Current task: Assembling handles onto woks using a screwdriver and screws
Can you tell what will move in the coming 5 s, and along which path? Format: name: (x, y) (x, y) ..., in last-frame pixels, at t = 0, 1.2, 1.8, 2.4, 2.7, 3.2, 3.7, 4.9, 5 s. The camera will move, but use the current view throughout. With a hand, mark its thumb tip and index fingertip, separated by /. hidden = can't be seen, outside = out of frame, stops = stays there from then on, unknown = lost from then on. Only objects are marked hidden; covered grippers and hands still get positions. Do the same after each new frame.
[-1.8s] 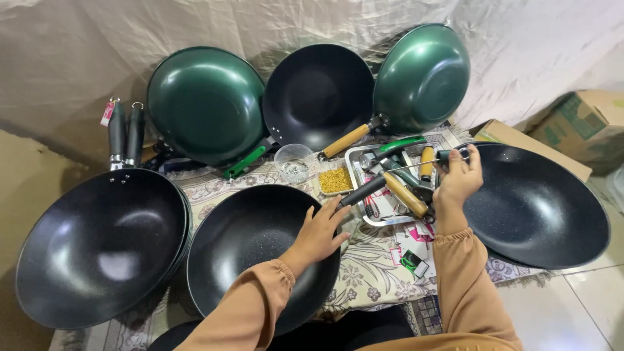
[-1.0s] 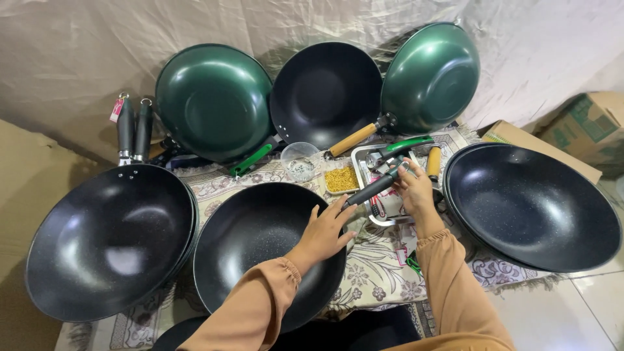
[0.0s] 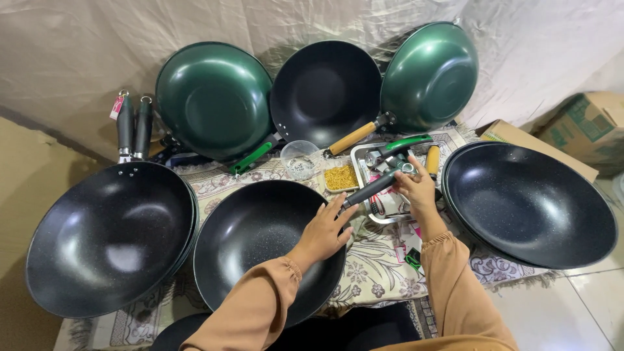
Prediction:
right hand: (395, 171)/(410, 155) (408, 167)/(410, 160) (406, 172)/(410, 156) (397, 175)/(406, 156) (417, 169)/(413, 159) (412, 173)/(405, 159) (414, 165)/(410, 160) stops

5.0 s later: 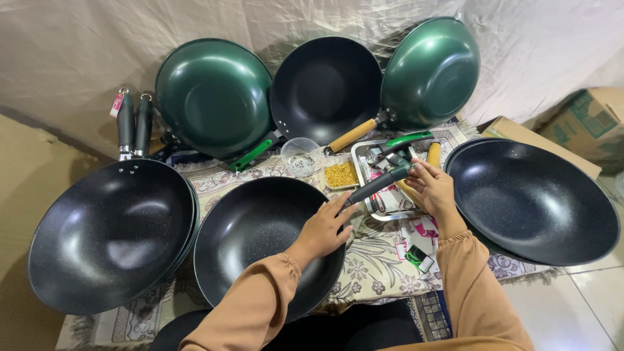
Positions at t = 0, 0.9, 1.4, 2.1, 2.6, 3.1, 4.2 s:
right hand: (418, 165)/(416, 157) (418, 166)/(415, 161) (409, 166)/(409, 170) (410, 169)/(418, 154) stops

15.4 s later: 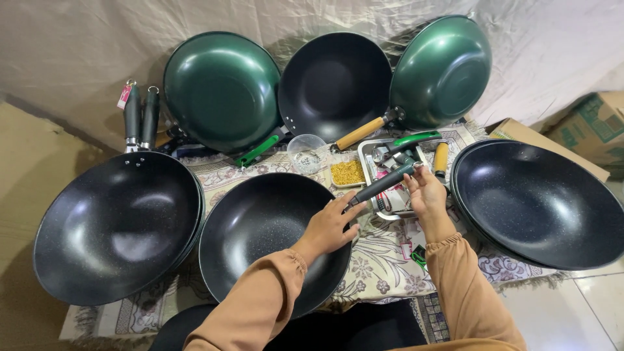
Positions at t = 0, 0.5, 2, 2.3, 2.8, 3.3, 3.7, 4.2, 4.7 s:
right hand: (427, 165)/(421, 165) (420, 166)/(419, 166) (427, 164)/(423, 166) (425, 165)/(421, 165) (427, 164)/(422, 167) (425, 164)/(423, 161) (418, 170)/(423, 159) (419, 179)/(422, 160) (419, 178)/(420, 164)

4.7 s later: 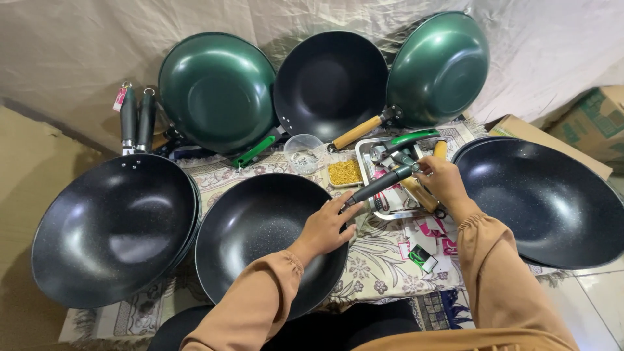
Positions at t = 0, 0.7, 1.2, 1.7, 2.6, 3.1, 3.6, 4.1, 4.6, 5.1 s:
right hand: (417, 177)/(418, 163) (415, 173)/(414, 158) (417, 169)/(413, 164) (417, 162)/(410, 162) (421, 163)/(418, 155) (416, 160)/(412, 155) (413, 163)/(405, 169) (411, 167)/(412, 161) (414, 167)/(416, 166) (414, 168)/(416, 165)

